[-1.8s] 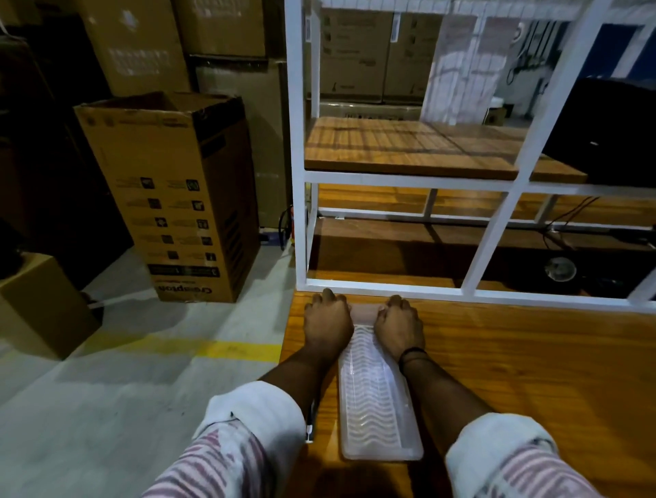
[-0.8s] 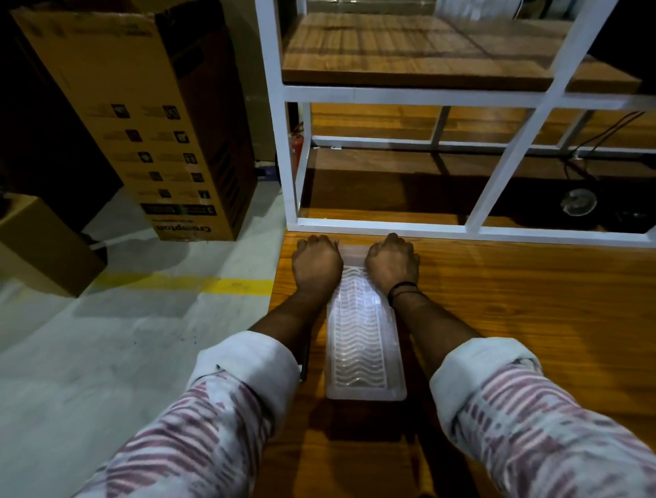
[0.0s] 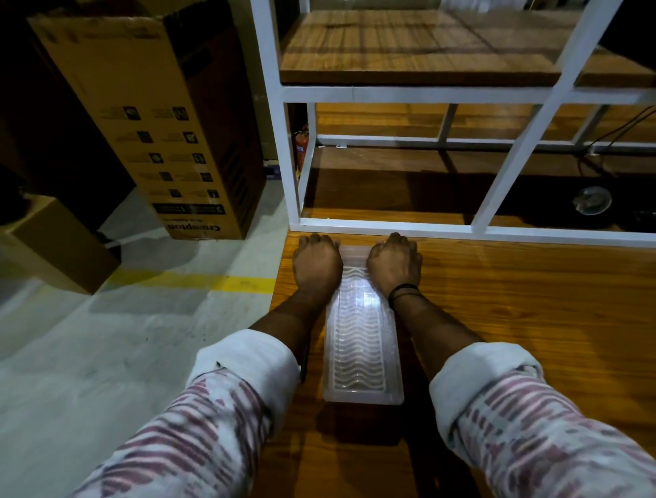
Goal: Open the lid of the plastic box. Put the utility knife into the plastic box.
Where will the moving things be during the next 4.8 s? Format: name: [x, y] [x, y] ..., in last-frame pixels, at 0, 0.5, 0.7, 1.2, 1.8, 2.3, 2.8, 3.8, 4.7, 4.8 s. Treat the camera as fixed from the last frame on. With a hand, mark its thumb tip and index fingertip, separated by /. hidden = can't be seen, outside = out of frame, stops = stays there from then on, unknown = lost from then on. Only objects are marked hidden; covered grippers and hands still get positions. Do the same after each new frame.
clear plastic lid: [362, 318] [361, 320] [359, 322] [360, 324] [365, 325] [393, 306] [444, 336] stops
silver and black utility knife: [298, 356] [298, 356] [298, 356] [298, 356] [298, 356] [298, 356] [298, 356] [304, 329] [304, 326] [309, 316]
left hand: [335, 242]/[326, 250] [336, 238]/[328, 248] [327, 238]/[328, 251] [315, 272]/[335, 299] [322, 275]/[335, 289] [341, 294]/[345, 288] [337, 298]/[335, 282] [314, 328]/[289, 330] [312, 312]/[304, 316] [317, 304]/[306, 306]
right hand: [380, 242]/[391, 243] [379, 243]/[391, 239] [365, 255]/[374, 242] [316, 300]/[350, 269] [319, 287]/[355, 267] [391, 257]/[386, 268] [457, 300]/[455, 289] [397, 304]/[395, 285] [406, 292]/[407, 272] [400, 286]/[399, 269]

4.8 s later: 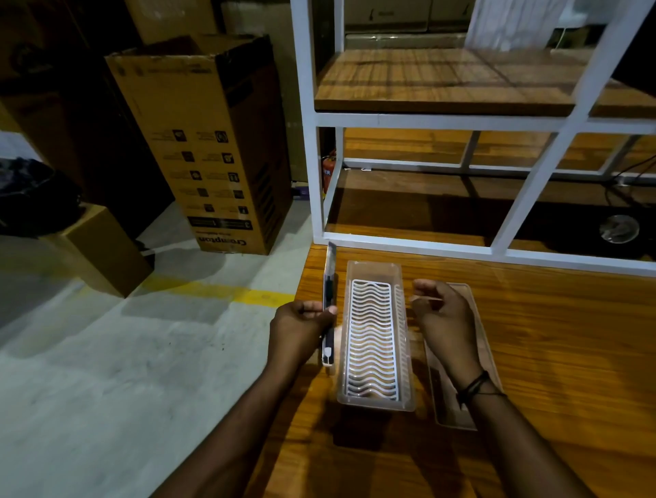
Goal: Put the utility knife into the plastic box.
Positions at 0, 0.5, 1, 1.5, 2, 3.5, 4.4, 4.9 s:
clear plastic lid: [461, 351] [461, 351] [461, 351] [461, 351] [461, 351] [461, 351] [452, 349] [435, 341]
silver and black utility knife: [328, 311] [371, 306] [377, 303] [374, 302] [371, 296] [368, 318] [365, 333] [365, 333]
left hand: [335, 308]/[325, 309] [381, 308]/[367, 298] [385, 369]/[374, 279] [381, 362]/[367, 279] [379, 353]/[365, 274] [350, 345]/[344, 308] [352, 341]/[350, 323] [348, 345]/[350, 324]
right hand: [415, 296]/[415, 280] [372, 266]/[369, 272] [378, 270]/[376, 266] [373, 287]/[374, 267] [368, 301]/[368, 274] [352, 344]/[371, 320] [428, 358]/[482, 346] [442, 334]/[443, 323]

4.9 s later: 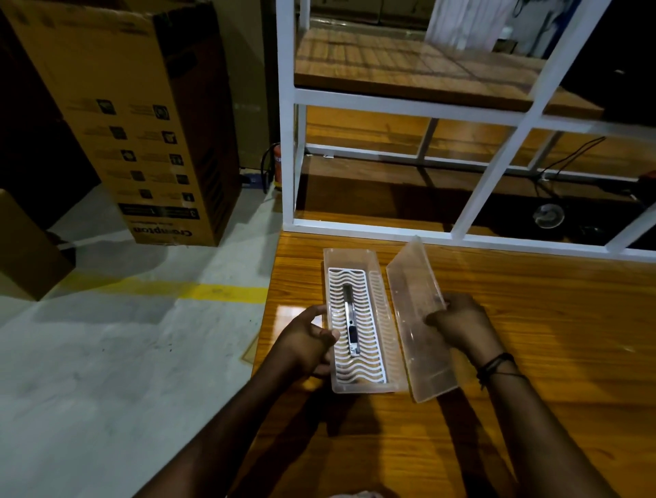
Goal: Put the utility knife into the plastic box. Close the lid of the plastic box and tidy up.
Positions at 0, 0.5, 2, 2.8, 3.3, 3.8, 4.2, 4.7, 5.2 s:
clear plastic lid: [422, 320] [387, 304] [354, 314] [353, 314] [358, 316] stops
left hand: [336, 331]/[335, 310] [334, 331]/[335, 306] [323, 335]/[319, 284] [320, 312]/[328, 250] [319, 294]/[327, 251] [307, 291]/[328, 252] stops
right hand: [424, 313]/[423, 303] [365, 287]/[373, 274] [333, 333]/[352, 299] [308, 358]/[346, 292] [310, 356]/[340, 294] [347, 315]/[362, 258] [353, 313]/[365, 254] [338, 378]/[346, 283] [333, 379]/[346, 284]

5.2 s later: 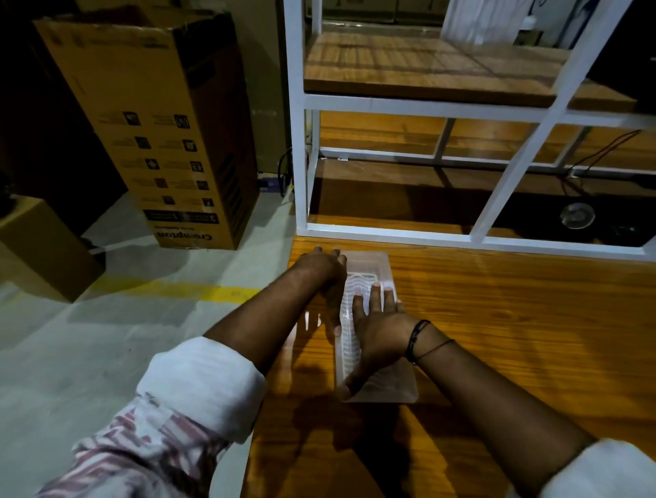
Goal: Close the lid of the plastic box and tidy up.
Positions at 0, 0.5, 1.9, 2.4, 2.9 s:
left hand: [324, 298]/[341, 256] [339, 333]/[332, 289] [338, 300]/[338, 310] [329, 284]/[333, 287] [339, 250]/[334, 257]
right hand: [344, 387]/[358, 289] [390, 317]/[400, 297] [387, 299]/[392, 316] [389, 270]/[388, 289] [374, 248]/[378, 263]

